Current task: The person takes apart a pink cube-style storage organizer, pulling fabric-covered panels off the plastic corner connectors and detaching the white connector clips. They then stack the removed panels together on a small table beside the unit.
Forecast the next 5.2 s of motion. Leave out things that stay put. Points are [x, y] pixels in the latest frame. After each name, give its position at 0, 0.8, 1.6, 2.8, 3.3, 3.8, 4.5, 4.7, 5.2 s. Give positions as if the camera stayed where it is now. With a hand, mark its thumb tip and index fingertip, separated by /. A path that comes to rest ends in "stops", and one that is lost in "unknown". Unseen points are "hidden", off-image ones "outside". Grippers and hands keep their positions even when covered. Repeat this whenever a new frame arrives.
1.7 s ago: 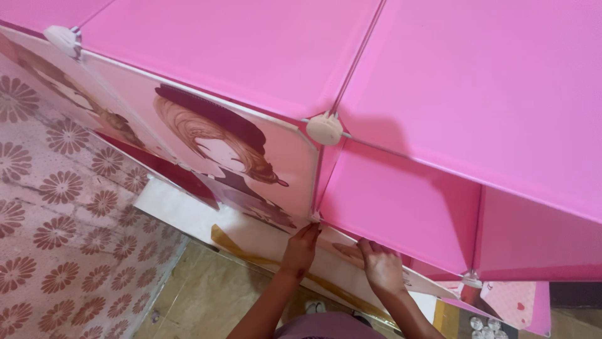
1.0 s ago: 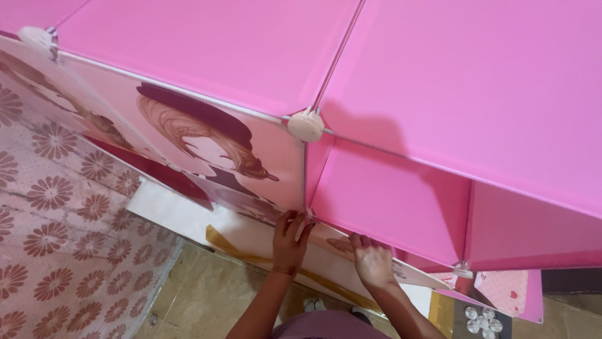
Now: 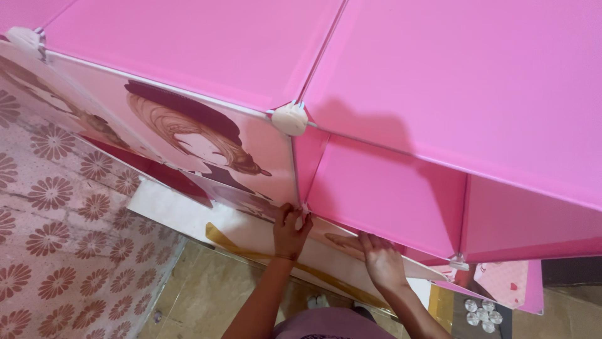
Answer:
left hand: [309, 217]/[300, 210] [307, 216]/[294, 210] [299, 219]/[295, 213] [310, 224]/[308, 220] [307, 226]/[310, 221] [305, 226]/[310, 223] [303, 231]/[306, 219] [299, 221]/[297, 212] [300, 219]/[298, 212]
right hand: [370, 251]/[363, 232] [374, 253]/[366, 234] [376, 251]/[368, 236] [367, 252]/[356, 239] [362, 248]/[354, 239] [358, 241]/[352, 234] [351, 236]/[349, 231] stops

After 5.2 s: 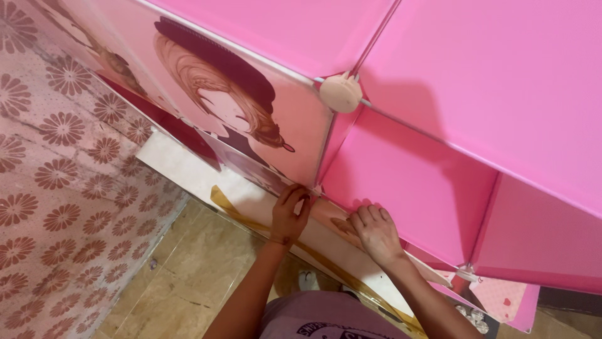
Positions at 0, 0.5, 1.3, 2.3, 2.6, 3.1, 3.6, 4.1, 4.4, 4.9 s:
left hand: [307, 199]/[307, 191] [313, 207]/[315, 196] [315, 209]/[317, 198] [304, 201]/[318, 204] [316, 214]/[323, 201] [316, 216]/[323, 210] [316, 213]/[323, 214] [316, 211]/[323, 208] [314, 210]/[319, 205] [317, 206]/[316, 202]
right hand: [354, 227]/[354, 216] [364, 229]/[360, 217] [349, 229]/[347, 216] [321, 208]/[321, 205] [323, 210]/[321, 209] [322, 212]/[322, 212] [321, 217]/[319, 216] [320, 212]/[320, 209] [328, 213]/[329, 206] [352, 229]/[351, 216]

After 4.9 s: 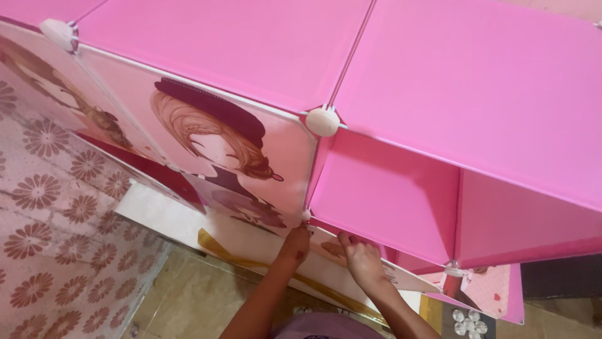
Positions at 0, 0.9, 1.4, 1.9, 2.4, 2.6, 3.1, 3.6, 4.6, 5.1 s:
left hand: [309, 232]/[307, 229] [306, 231]/[303, 221] [305, 234]/[303, 225] [307, 239]/[303, 224] [306, 239]/[303, 224] [302, 233]/[300, 226] [303, 210]/[286, 206] [304, 211]/[290, 207] [312, 223]/[300, 217] [309, 224]/[297, 217]
right hand: [345, 250]/[343, 236] [364, 259]/[357, 239] [370, 264]/[348, 239] [371, 264]/[350, 240] [368, 264]/[346, 242] [368, 267]/[347, 243] [370, 270]/[348, 245] stops

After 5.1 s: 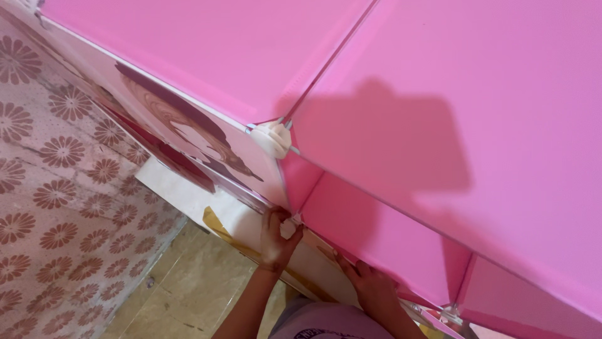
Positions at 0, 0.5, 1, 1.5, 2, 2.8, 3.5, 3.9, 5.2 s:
peach door panel with brown-haired girl print: [340, 272] [337, 271] [341, 277] [361, 278] [380, 288] [375, 275] [377, 272] [372, 274] [425, 302]
pink door panel with girl wearing a red hair flower: [496, 328] [496, 328] [496, 328] [496, 328] [496, 328] [496, 328] [496, 328] [496, 328] [472, 272]
left hand: [301, 224]/[289, 215] [302, 226]/[288, 214] [301, 226]/[288, 215] [302, 227]/[292, 218] [367, 259]/[387, 254] [369, 260]/[383, 252] [365, 254]/[380, 250] [368, 257]/[382, 249] [420, 320]/[442, 324]
right hand: [362, 282]/[340, 253] [362, 286]/[340, 254] [369, 290]/[350, 259] [405, 301]/[399, 279] [432, 314]/[440, 309] [429, 307]/[429, 297] [422, 302]/[424, 295] [417, 301]/[420, 293] [445, 308]/[443, 302]

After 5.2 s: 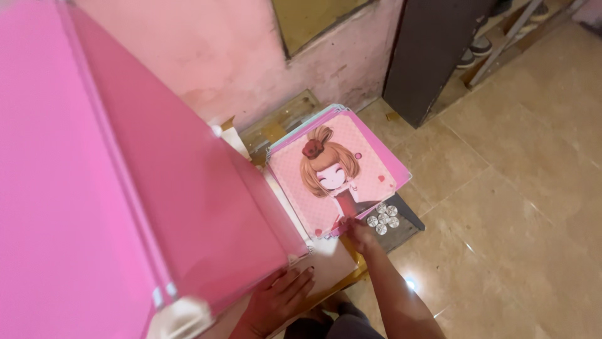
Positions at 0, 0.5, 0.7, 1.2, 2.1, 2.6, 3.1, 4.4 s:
peach door panel with brown-haired girl print: [263, 303] hidden hidden hidden [253, 292] stops
pink door panel with girl wearing a red hair flower: [331, 176] [340, 175] [342, 172] [339, 174] [374, 183] [419, 199] [411, 236] [320, 322]
left hand: [301, 292]/[312, 276] [307, 282]/[319, 268] [315, 274]/[327, 264] [318, 271]/[327, 263] [344, 248]/[344, 225] [352, 191]/[349, 173] [402, 223]/[409, 210] [217, 298]/[215, 278]
right hand: [348, 215]/[344, 214] [356, 211]/[352, 211] [368, 203]/[382, 193] [380, 191]/[404, 175] [475, 170]/[466, 176] [534, 164]/[531, 165] [436, 229]/[426, 202] [389, 227]/[382, 217]

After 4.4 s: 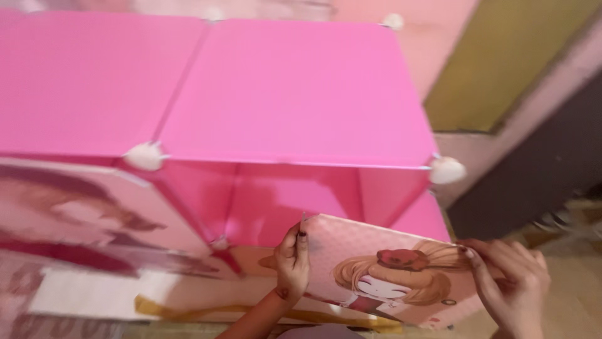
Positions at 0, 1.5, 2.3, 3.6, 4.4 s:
pink door panel with girl wearing a red hair flower: [388, 278] [298, 233] [296, 234] [297, 236] [291, 240]
left hand: [303, 232]/[307, 220] [186, 205]/[184, 193] [182, 206]/[176, 192] [180, 210]/[173, 198] [182, 210]/[167, 199]
right hand: [469, 249]/[467, 241] [386, 200]/[380, 186] [381, 204]/[375, 188] [383, 207]/[377, 193] [375, 218]/[353, 199]

